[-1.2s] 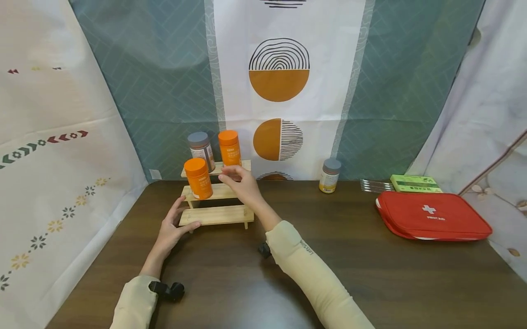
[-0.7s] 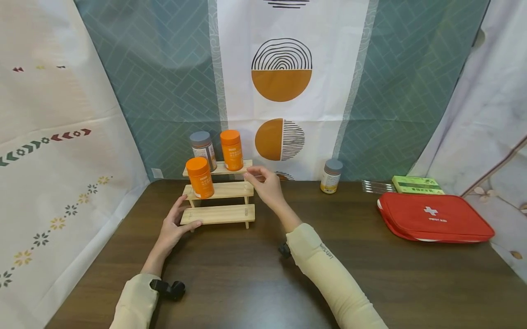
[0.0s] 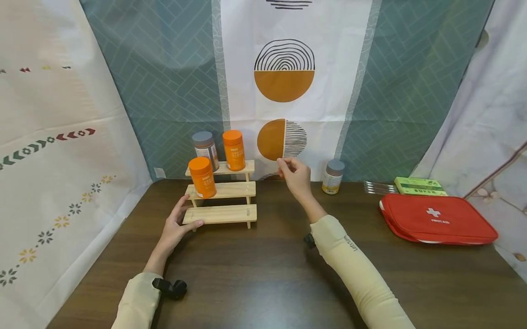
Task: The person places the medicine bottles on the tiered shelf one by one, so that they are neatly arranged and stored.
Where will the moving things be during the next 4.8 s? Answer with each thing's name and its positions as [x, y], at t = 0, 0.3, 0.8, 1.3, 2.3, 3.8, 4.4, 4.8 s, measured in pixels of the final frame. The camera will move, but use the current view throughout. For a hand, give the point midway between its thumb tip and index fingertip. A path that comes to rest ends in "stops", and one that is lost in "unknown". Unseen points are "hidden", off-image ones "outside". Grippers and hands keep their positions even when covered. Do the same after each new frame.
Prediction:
white and yellow medicine bottle with gray cap: [333, 177] [333, 177] [333, 177] [333, 177] [333, 178] [329, 178] [318, 174] [301, 170]
right hand: [275, 162] [288, 159] [306, 157] [323, 156] [334, 163] [332, 166] [320, 162] [302, 156]

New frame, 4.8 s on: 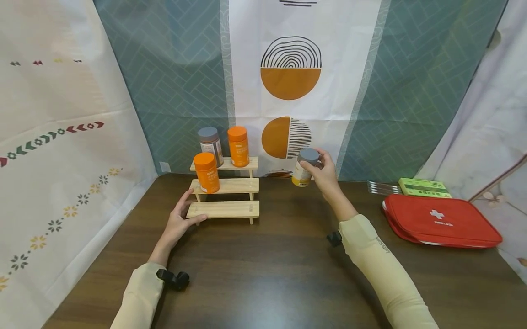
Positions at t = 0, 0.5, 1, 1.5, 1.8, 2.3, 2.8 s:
white and yellow medicine bottle with gray cap: [305, 168] [283, 165] [255, 172] [242, 170] [239, 172] stops
right hand: [306, 155] [284, 151] [255, 159] [240, 158] [237, 159] stops

